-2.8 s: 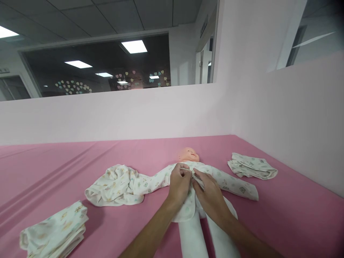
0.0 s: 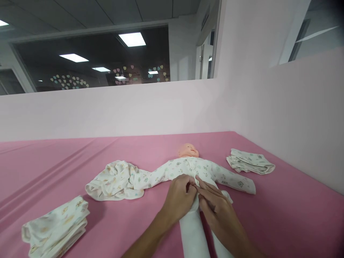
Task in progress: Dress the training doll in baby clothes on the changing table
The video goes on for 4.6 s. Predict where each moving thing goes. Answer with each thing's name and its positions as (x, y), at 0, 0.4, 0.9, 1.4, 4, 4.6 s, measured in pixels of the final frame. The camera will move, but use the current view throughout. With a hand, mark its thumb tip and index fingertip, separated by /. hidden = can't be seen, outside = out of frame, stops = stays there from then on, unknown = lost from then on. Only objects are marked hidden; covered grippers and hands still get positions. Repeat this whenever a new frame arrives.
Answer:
white baby shirt with green print: (191, 170) (192, 169) (193, 168) (194, 178) (196, 177) (198, 164)
left hand: (191, 188)/(197, 193) (193, 182)/(195, 192) (193, 180)/(196, 187) (172, 191)/(174, 193) (173, 223)/(179, 215) (169, 165)/(167, 174)
right hand: (202, 196)/(190, 185) (202, 198)/(190, 188) (199, 199)/(194, 181) (228, 208)/(220, 195) (223, 186)/(218, 190) (221, 166)/(220, 170)

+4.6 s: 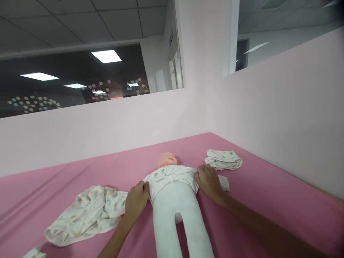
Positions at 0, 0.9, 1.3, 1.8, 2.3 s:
white baby shirt with green print: (171, 177) (170, 178) (114, 224) stops
white baby pants with green print: (224, 160) (216, 152) (176, 198) hidden hidden
left hand: (147, 183)/(145, 194) (154, 184)/(154, 193) (159, 174)/(162, 183) unknown
right hand: (198, 173)/(199, 177) (216, 146)/(218, 154) (179, 169)/(191, 188) unknown

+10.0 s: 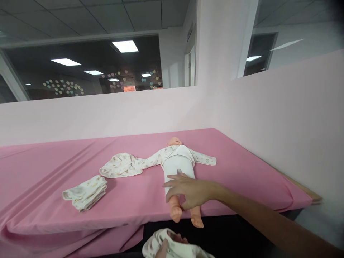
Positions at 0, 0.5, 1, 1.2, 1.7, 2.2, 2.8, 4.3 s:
white baby pants with green print: hidden (179, 231) (165, 217) (165, 215) (169, 218) (172, 205) (173, 200) (188, 188)
right hand: (183, 211)/(171, 208) (180, 202)/(169, 204) (185, 226)/(171, 211) (184, 221)/(169, 209) (186, 214)/(173, 208) (180, 199)/(174, 196) (180, 193)/(176, 189) (206, 181)/(192, 167)

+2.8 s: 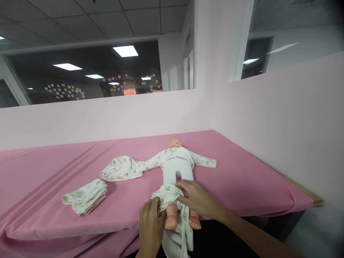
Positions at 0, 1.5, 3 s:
white baby pants with green print: (173, 203) (188, 191) (194, 204)
left hand: (160, 208)/(162, 203) (163, 212)/(160, 198) (186, 190)/(186, 183)
right hand: (180, 195)/(176, 191) (206, 184)/(191, 169) (190, 178)/(192, 185)

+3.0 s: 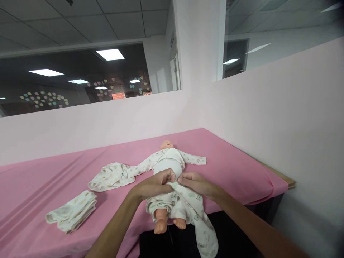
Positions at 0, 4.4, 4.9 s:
right hand: (178, 178)/(181, 186) (204, 216)/(186, 197) (190, 204)/(191, 207)

